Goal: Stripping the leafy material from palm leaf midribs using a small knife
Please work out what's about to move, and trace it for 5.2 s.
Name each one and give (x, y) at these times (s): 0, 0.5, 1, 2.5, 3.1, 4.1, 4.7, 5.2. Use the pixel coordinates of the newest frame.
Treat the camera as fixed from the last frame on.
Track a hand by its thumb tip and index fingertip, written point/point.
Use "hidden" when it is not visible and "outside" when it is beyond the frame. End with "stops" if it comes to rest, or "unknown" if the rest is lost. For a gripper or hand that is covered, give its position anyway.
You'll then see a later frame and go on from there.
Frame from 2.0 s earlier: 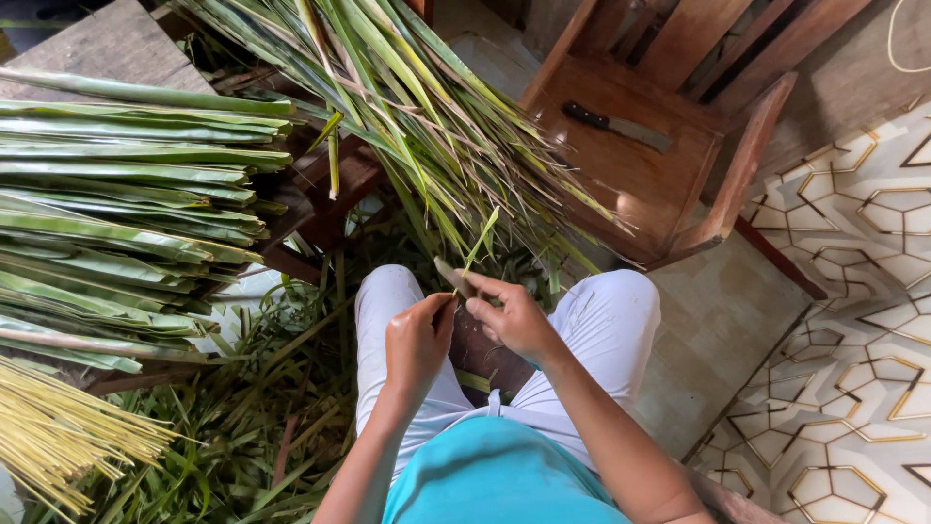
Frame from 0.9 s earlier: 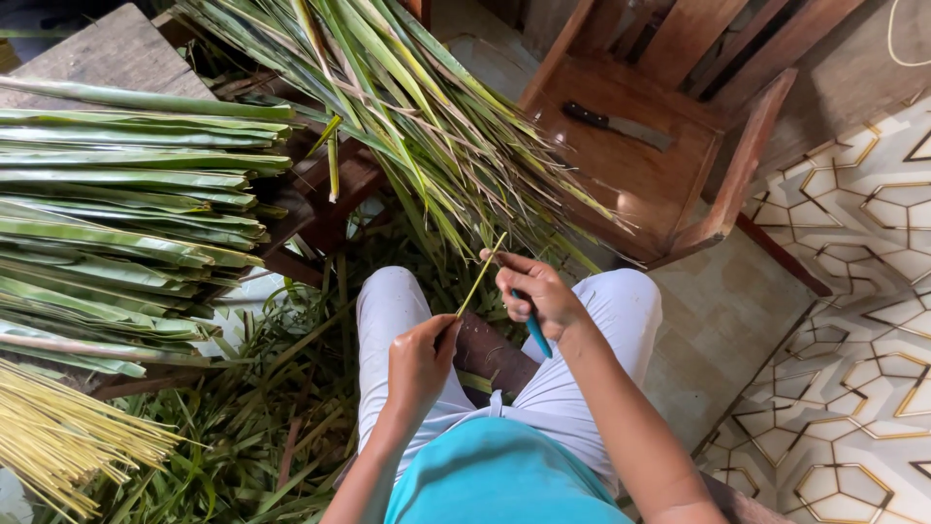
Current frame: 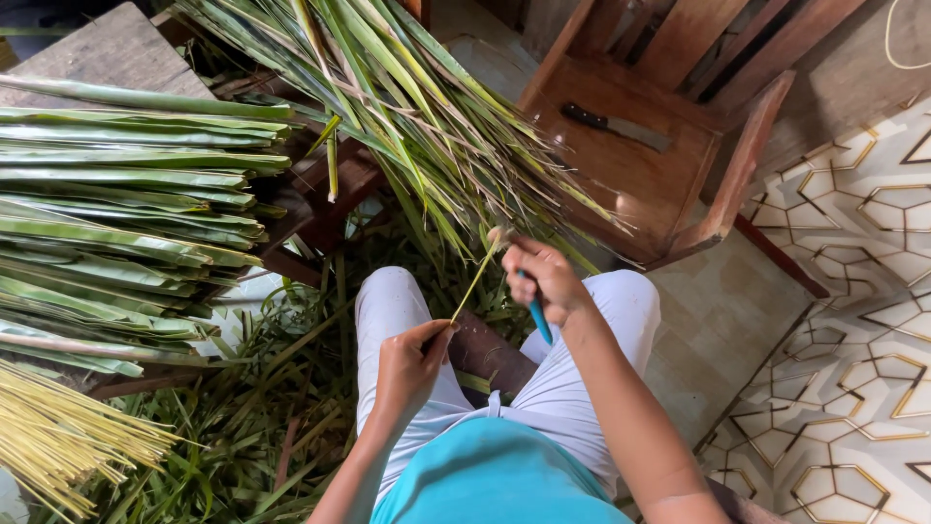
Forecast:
small knife with teal handle: (529, 294) (505, 325) (491, 325) (509, 331) (512, 334) (502, 342) (491, 345) (503, 347)
thin yellow-green palm midrib: (467, 295) (462, 282) (452, 284) (137, 438) outside (69, 436) stops
green palm leaflet with dry brown tip: hidden hidden hidden hidden hidden (9, 299) (325, 212) (512, 168)
left hand: (447, 335)/(456, 329) (447, 318)/(452, 311) (442, 323)/(450, 318) (216, 424)/(225, 415) (80, 449)/(87, 446) (165, 358)/(152, 338) (382, 373)/(366, 367) (444, 331)/(468, 318)
right hand: (510, 248)/(500, 239) (480, 287)/(466, 268) (472, 298)/(456, 270) (492, 308)/(475, 293) (492, 309)/(476, 296) (483, 317)/(464, 299) (471, 322)/(455, 302) (482, 320)/(469, 305)

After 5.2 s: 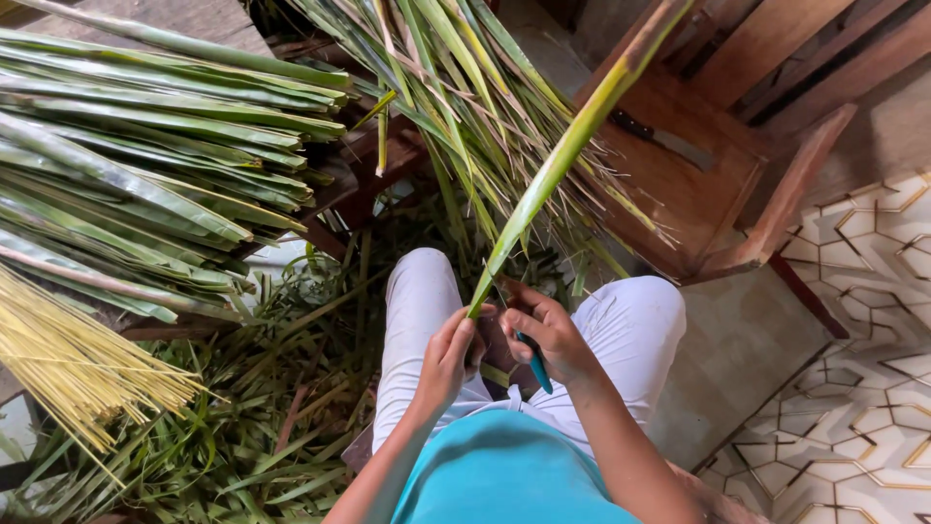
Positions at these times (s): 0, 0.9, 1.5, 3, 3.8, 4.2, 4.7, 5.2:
small knife with teal handle: (525, 341) (495, 316) (489, 302) (556, 320) (555, 311) (531, 329) (548, 309) (545, 308)
green palm leaflet with dry brown tip: (560, 160) (572, 166) (558, 150) (567, 225) (524, 259) (494, 277) (464, 302) (441, 324)
left hand: (467, 317)/(492, 307) (490, 321)/(494, 340) (492, 312)/(487, 338) (449, 345)/(459, 341) (455, 344)/(455, 330) (473, 327)/(480, 289) (461, 354)/(470, 291) (460, 334)/(460, 318)
right hand: (508, 310)/(496, 294) (495, 326)/(490, 320) (499, 322)/(488, 302) (557, 275)/(559, 251) (548, 274)/(555, 250) (521, 288)/(521, 262) (547, 271)/(552, 248) (540, 277)/(547, 250)

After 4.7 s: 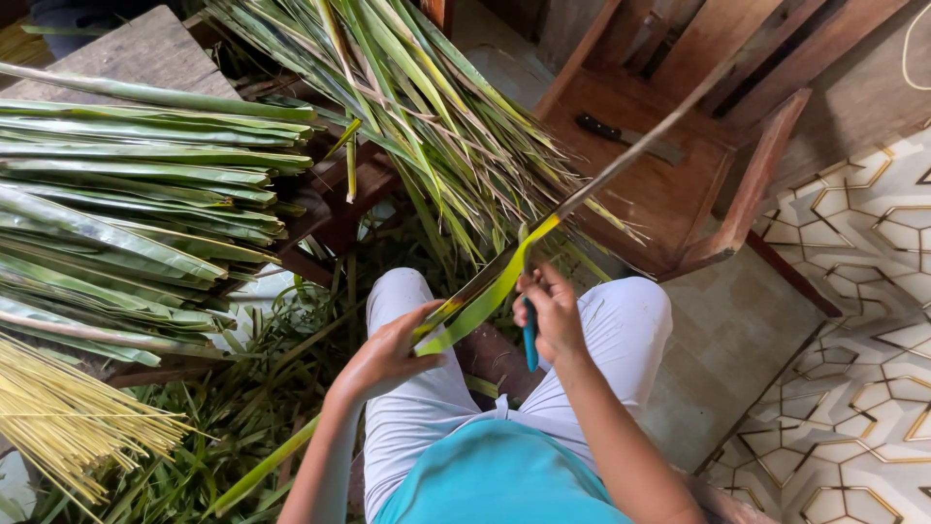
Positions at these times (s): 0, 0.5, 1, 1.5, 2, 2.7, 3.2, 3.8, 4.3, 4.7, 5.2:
small knife with teal handle: (528, 311) (526, 311) (505, 328) (539, 300) (568, 285) (494, 333) (482, 352) (511, 336) (484, 351) (487, 354) (506, 343)
green palm leaflet with dry brown tip: (444, 313) (424, 336) (434, 316) (380, 347) (346, 328) (356, 317) (418, 335) (424, 339) (418, 336) (421, 334) (428, 334)
left hand: (444, 364)/(448, 301) (443, 344)/(442, 328) (461, 325)/(463, 293) (399, 344)/(407, 328) (361, 327)/(366, 316) (393, 288)/(401, 281) (451, 323)/(447, 334) (447, 335)/(457, 331) (452, 325)/(457, 310) (446, 328)/(452, 318) (458, 323)/(461, 307)
right hand: (523, 274)/(526, 251) (518, 281)/(522, 254) (494, 293)/(499, 262) (538, 270)/(540, 254) (571, 257)/(586, 226) (477, 310)/(476, 268) (455, 331)/(446, 294) (496, 299)/(485, 281) (465, 333)/(453, 296) (468, 322)/(456, 293) (484, 307)/(474, 296)

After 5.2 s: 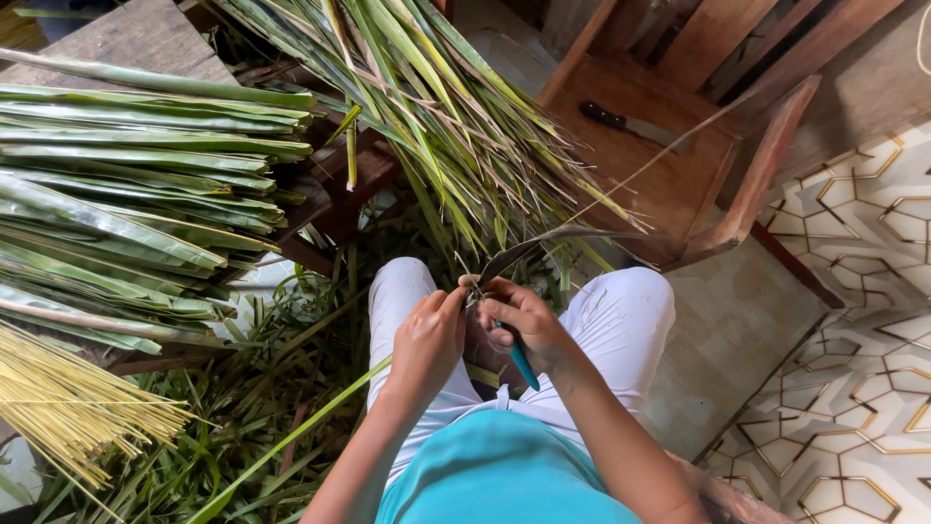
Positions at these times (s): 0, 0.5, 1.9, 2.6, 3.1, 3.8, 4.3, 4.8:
small knife with teal handle: (508, 335) (482, 323) (509, 328) (516, 325) (546, 297) (527, 313) (500, 328) (495, 333)
green palm leaflet with dry brown tip: (429, 326) (433, 323) (450, 324) (448, 321) (404, 325) (356, 336) (426, 326) (443, 311)
left hand: (459, 315)/(462, 299) (455, 313)/(459, 304) (453, 329)/(461, 315) (447, 331)/(465, 321) (383, 348)/(398, 341) (359, 337)/(374, 335) (439, 334)/(445, 304) (451, 313)/(464, 310)
right hand: (485, 298)/(475, 288) (468, 308)/(464, 307) (490, 293)/(487, 284) (506, 288)/(497, 261) (541, 261)/(537, 248) (517, 274)/(509, 249) (485, 300)/(475, 263) (478, 313)/(467, 283)

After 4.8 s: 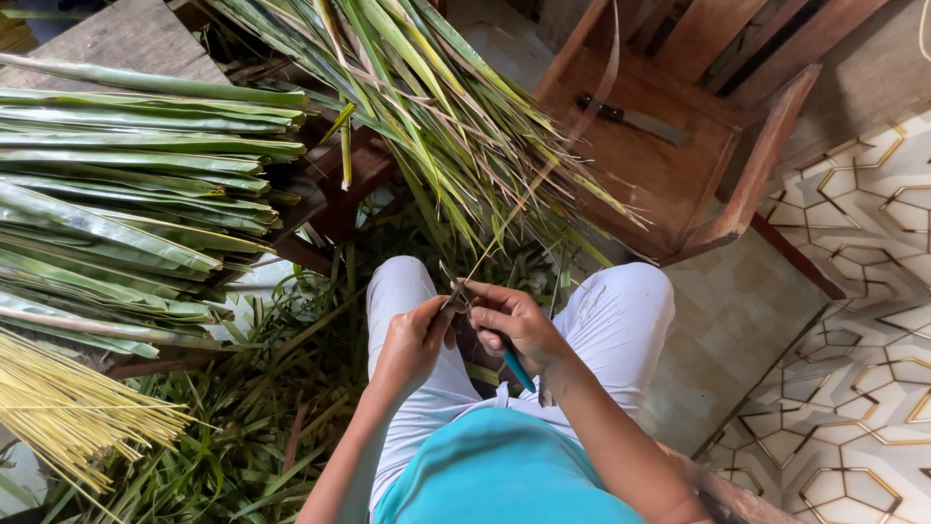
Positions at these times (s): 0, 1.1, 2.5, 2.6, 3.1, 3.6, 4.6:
small knife with teal handle: (493, 332) (518, 312) (523, 325) (503, 342) (528, 315) (555, 289) (500, 339)
green palm leaflet with dry brown tip: (441, 310) (430, 325) (430, 333) (429, 333) (435, 333) (439, 330) (439, 325)
left hand: (448, 312)/(462, 309) (425, 327)/(439, 297) (432, 344)/(447, 337) (432, 343)/(447, 338) (443, 344)/(452, 315) (430, 342)/(450, 335) (426, 332)/(447, 335)
right hand: (476, 312)/(464, 282) (504, 281)/(491, 252) (501, 287)/(485, 257) (480, 311)/(461, 279) (513, 280)/(497, 253) (546, 259)/(534, 227) (480, 318)/(463, 288)

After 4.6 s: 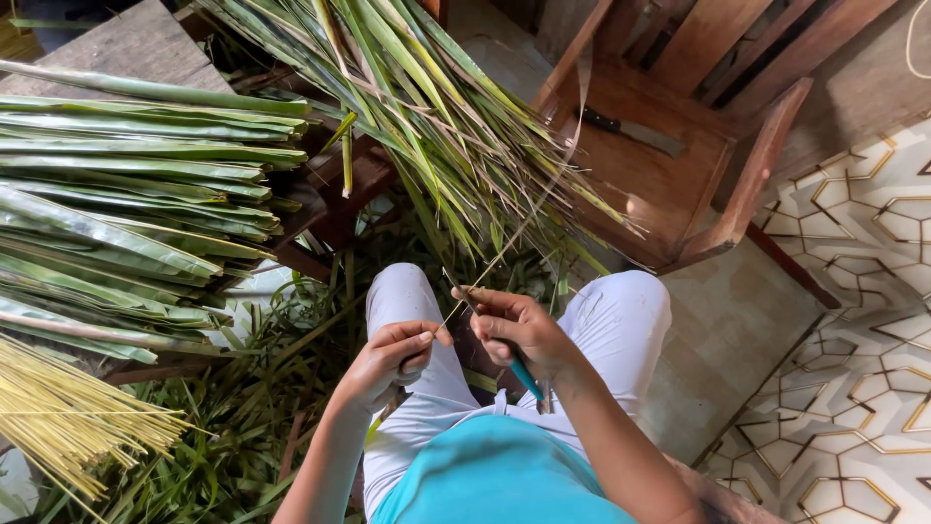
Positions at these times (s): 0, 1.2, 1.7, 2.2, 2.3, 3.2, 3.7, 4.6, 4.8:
small knife with teal handle: (500, 342) (537, 320) (503, 340) (494, 344) (499, 337) (544, 314) (499, 346) (482, 350) (481, 353)
left hand: (426, 334)/(447, 337) (442, 336)/(455, 337) (435, 321)/(446, 320) (441, 319)/(456, 321) (440, 319)/(455, 325) (443, 338)/(447, 331) (441, 316)/(447, 320) (442, 320)/(444, 324) (441, 322)/(445, 316)
right hand: (481, 321)/(463, 290) (520, 287)/(506, 257) (484, 322)/(466, 279) (475, 328)/(455, 289) (481, 322)/(463, 288) (528, 278)/(515, 236) (474, 320)/(457, 281) (460, 335)/(447, 289) (460, 332)/(447, 291)

